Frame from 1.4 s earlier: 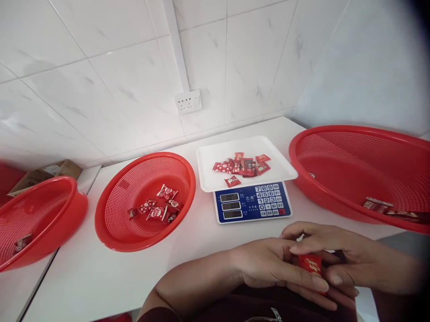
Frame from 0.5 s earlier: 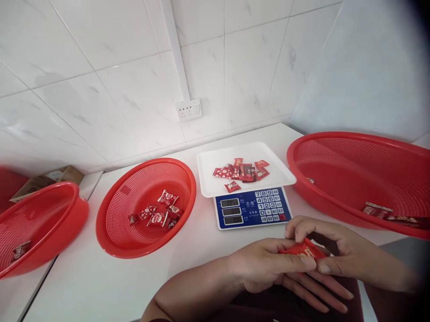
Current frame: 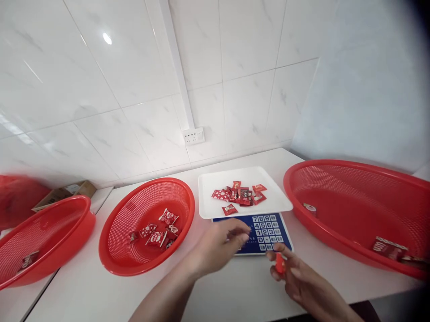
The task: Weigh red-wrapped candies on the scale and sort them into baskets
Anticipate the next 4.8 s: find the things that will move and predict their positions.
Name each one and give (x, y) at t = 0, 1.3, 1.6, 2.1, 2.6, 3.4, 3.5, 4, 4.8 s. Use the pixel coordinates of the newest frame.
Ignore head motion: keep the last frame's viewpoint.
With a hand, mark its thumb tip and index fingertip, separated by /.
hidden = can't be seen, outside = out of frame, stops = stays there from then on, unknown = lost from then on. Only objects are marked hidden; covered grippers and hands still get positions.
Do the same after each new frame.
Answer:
small bright red candy: (279, 263) (272, 290) (271, 287) stops
left hand: (249, 235)/(252, 233) (226, 187)/(224, 182) (229, 190)/(227, 184) (233, 194)/(232, 190) (229, 193)/(228, 190) (254, 194)/(250, 184) (257, 197)/(255, 188) (250, 196)/(243, 185) (276, 207)/(269, 194)
right hand: (288, 267)/(275, 249) (272, 287)/(261, 279) stops

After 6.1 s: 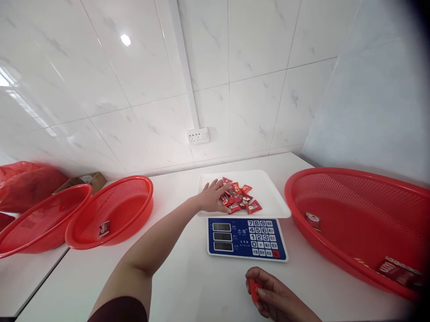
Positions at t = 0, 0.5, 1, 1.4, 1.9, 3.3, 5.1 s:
left hand: (234, 213)/(231, 183) (228, 210)/(226, 184) (229, 206)/(230, 194) (229, 207)/(228, 198) (228, 208)/(222, 208) (242, 213)/(243, 204) (226, 203)/(223, 184)

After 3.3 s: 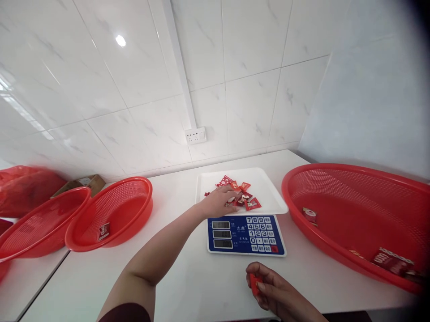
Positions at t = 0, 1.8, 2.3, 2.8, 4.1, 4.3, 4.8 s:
pile of red-wrapped candies: (236, 195) (228, 197) (231, 200) (232, 196) (226, 198) stops
left hand: (240, 210)/(242, 201) (225, 201)/(221, 183) (235, 197)/(232, 183) (253, 204)/(250, 195) (205, 208)/(211, 201) (210, 208)/(216, 200) (216, 210)/(214, 203)

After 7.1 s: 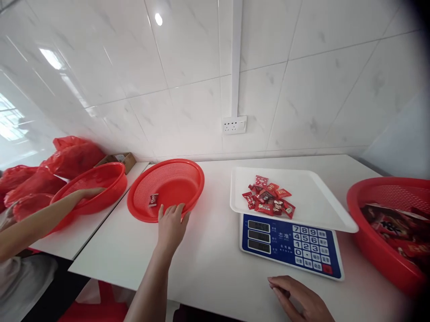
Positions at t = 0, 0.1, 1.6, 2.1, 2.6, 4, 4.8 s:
round red plastic basket: (166, 190) (170, 189) (175, 190) (175, 190) (175, 190) (173, 201) (170, 201)
pile of red-wrapped candies: (268, 198) (268, 198) (268, 198) (268, 198) (268, 198) (257, 188) (260, 188)
dark red and white candy packet: (154, 199) (154, 199) hidden outside hidden hidden hidden
left hand: (187, 211)/(185, 205) (189, 212)/(188, 207) (172, 185)/(169, 187) (376, 200)/(395, 168) (212, 217)/(216, 215) (161, 226)/(164, 234) (157, 226)/(159, 236)
right hand: (273, 290)/(264, 283) (273, 289)/(265, 282) (273, 284)/(263, 281) (275, 285)/(264, 279) (276, 284)/(266, 285) (248, 164)/(246, 165) (258, 177)/(259, 171)

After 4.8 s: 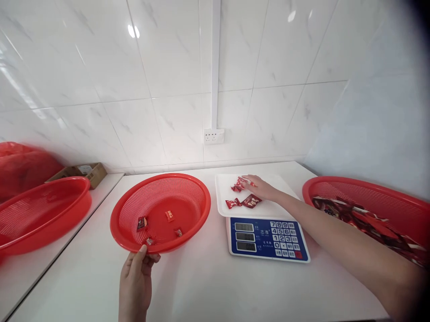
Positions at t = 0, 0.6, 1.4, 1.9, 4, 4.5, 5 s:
round red plastic basket: (161, 213) (163, 212) (165, 213) (163, 214) (186, 181) stops
pile of red-wrapped candies: (243, 192) (237, 195) (228, 185) (154, 235) hidden hidden hidden
left hand: (146, 245)/(148, 256) (150, 243)/(152, 254) (152, 244)/(156, 254) (149, 246)/(152, 255) (225, 201)/(216, 200) unknown
right hand: (240, 183)/(239, 178) (231, 198)/(229, 195) (213, 165)/(213, 171) (222, 188)/(221, 182) unknown

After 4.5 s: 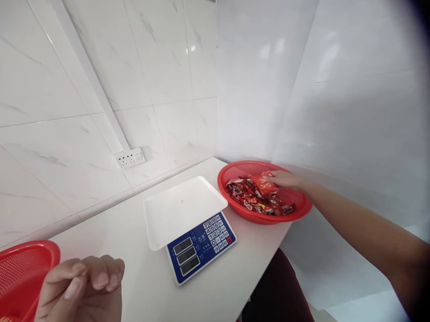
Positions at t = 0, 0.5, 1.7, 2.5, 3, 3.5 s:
large square red packet: hidden (255, 186) (183, 205) stops
small orange-red candy: hidden hidden hidden hidden (250, 181) (224, 181)

